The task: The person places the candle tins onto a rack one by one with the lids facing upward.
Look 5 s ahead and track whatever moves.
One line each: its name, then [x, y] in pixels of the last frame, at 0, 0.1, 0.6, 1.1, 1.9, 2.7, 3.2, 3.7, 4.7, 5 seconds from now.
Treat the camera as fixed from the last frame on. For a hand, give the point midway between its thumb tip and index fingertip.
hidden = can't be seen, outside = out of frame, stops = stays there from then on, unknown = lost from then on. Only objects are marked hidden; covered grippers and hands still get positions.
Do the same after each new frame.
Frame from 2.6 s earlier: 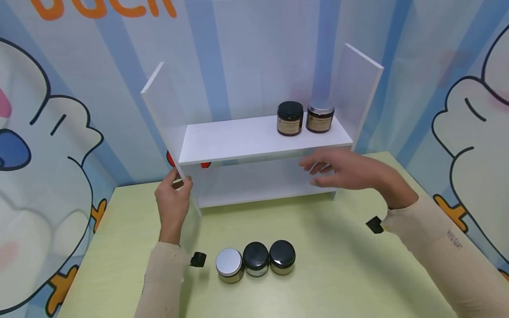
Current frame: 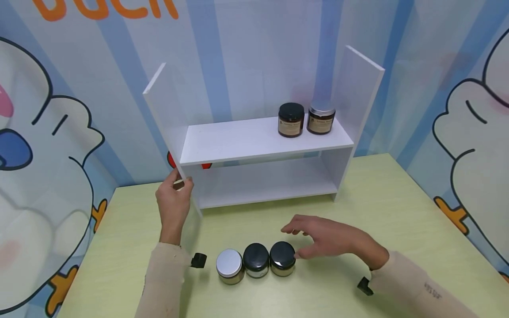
right hand: [285, 236] [284, 238] [279, 247] [276, 248] stops

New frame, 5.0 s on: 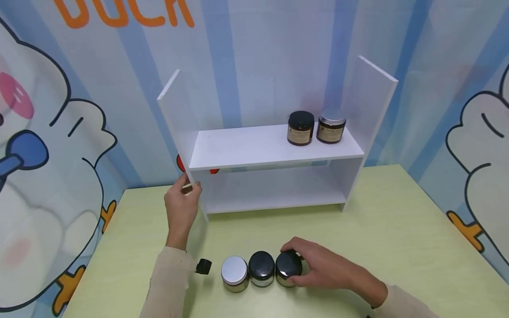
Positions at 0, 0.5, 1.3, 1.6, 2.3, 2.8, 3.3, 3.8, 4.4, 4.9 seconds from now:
black-lidded candle tin: [289, 269] [288, 268] [289, 268] [289, 269] [289, 269] [289, 268] [290, 265] [292, 260] [293, 249] [294, 237]
right hand: [281, 257] [281, 257] [281, 258] [282, 258] [281, 257] [281, 255] [282, 253] [283, 248] [285, 237] [287, 226]

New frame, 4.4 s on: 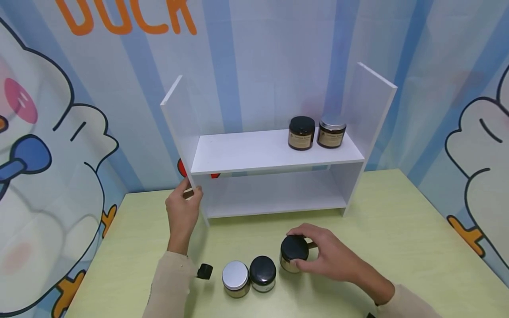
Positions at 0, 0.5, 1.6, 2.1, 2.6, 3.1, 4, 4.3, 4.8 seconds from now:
black-lidded candle tin: [294, 254] [295, 242] [296, 219] [295, 207] [294, 198] [291, 187] [287, 169] [285, 165] [283, 160]
right hand: [286, 241] [288, 230] [288, 209] [288, 198] [286, 189] [284, 179] [280, 161] [278, 157] [276, 153]

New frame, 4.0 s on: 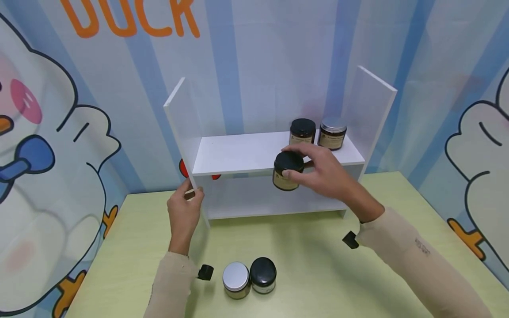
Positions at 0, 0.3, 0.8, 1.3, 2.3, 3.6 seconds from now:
black-lidded candle tin: [288, 170] [286, 166] [284, 162] [282, 158] [276, 152] [273, 147]
right hand: [281, 163] [279, 159] [277, 154] [275, 150] [270, 146] [266, 140]

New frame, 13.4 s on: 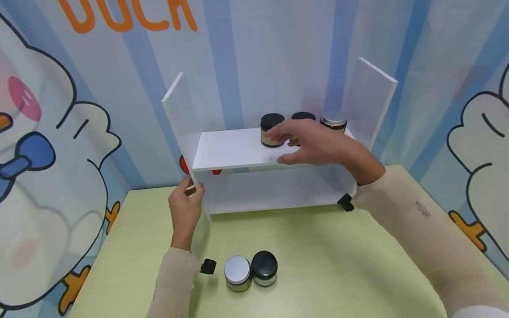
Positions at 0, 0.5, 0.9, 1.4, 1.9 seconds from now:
right hand: [271, 151] [270, 172] [270, 189] [272, 198] [272, 205]

